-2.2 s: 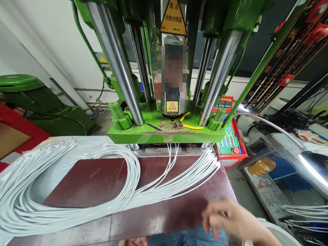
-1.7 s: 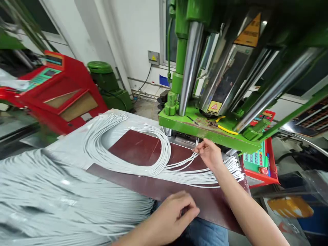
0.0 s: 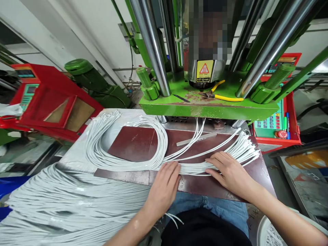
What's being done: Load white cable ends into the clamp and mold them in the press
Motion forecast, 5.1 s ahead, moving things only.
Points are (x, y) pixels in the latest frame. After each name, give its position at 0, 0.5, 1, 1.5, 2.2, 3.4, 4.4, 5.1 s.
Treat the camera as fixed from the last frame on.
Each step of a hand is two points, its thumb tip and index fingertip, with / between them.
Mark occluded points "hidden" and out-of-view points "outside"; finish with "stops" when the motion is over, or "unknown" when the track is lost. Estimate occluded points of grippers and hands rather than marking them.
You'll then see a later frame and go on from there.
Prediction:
flat metal clamp bar: (196, 139) (196, 139) (196, 139) (196, 139) (196, 139) (196, 139) (241, 144) (250, 166)
bunch of four white cables: hidden hidden hidden (203, 158) (203, 157) (240, 200) (229, 197) (233, 200)
large bundle of white cables: (179, 169) (178, 170) (178, 173) (183, 174) (186, 175) stops
left hand: (178, 178)/(183, 166) (177, 178)/(181, 173) (176, 171)/(180, 170) (185, 165)/(186, 163) (190, 161)/(192, 160) (253, 181)/(255, 190) (235, 179)/(236, 191) (245, 187)/(239, 198)
right hand: (208, 170)/(206, 163) (207, 155)/(209, 151) (208, 159)/(208, 158) (219, 153)/(214, 149) (221, 153)/(218, 151) (236, 163)/(217, 165) (242, 152)/(236, 144) (245, 162)/(231, 154)

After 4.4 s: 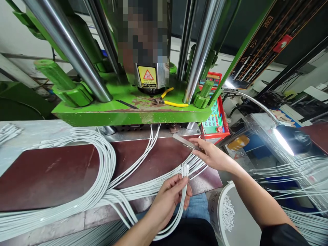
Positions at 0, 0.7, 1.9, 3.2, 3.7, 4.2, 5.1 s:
flat metal clamp bar: (189, 144) (196, 162) (197, 165) (199, 166) (201, 164) (203, 163) (200, 161)
bunch of four white cables: (183, 197) (189, 198) (189, 204) (190, 205) (192, 204) (195, 202) (187, 198)
left hand: (187, 177)/(189, 188) (196, 181)/(193, 193) (194, 179)/(190, 190) (190, 176)/(185, 186) (190, 174)/(188, 183) (192, 175)/(188, 179) (183, 174)/(179, 185)
right hand: (192, 151)/(187, 145) (193, 159)/(184, 155) (194, 164)/(184, 159) (198, 164)/(187, 159) (199, 163)/(188, 157) (201, 161)/(188, 158) (196, 160)/(187, 155)

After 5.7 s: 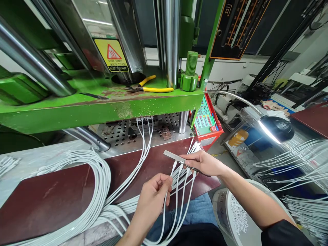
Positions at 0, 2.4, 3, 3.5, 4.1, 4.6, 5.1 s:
flat metal clamp bar: (187, 162) (163, 156) stops
flat metal clamp bar: (145, 118) (137, 130) (150, 165) (157, 171) (164, 175) (168, 171) (172, 165)
bunch of four white cables: (139, 164) (152, 165) (173, 196) (174, 200) (179, 204) (179, 204) (179, 196)
bunch of four white cables: (178, 202) (165, 186) stops
white plastic molding sprue: hidden (145, 129) (163, 161) (166, 166) (195, 163) (258, 206) hidden
left hand: (174, 176)/(171, 186) (135, 150)/(154, 156) (143, 155)/(150, 156) (149, 157)/(155, 161) (161, 163)/(165, 169) (161, 159)/(166, 164) (165, 156)/(169, 164)
right hand: (184, 163)/(177, 157) (158, 114)/(157, 121) (182, 164)/(173, 150) (182, 169)/(173, 149) (187, 158)/(186, 161) (253, 179)/(258, 185) (177, 162)/(175, 159)

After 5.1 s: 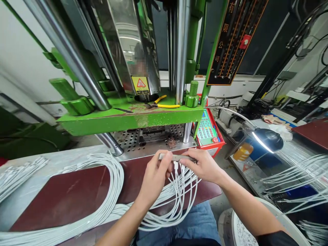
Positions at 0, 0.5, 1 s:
flat metal clamp bar: (177, 158) (174, 147) (175, 131)
bunch of four white cables: (182, 189) (173, 190) (180, 193)
left hand: (172, 155)/(174, 163) (180, 180)/(176, 197) (185, 188)/(195, 202)
right hand: (181, 162)/(179, 161) (177, 147)/(180, 150) (174, 135)/(178, 139)

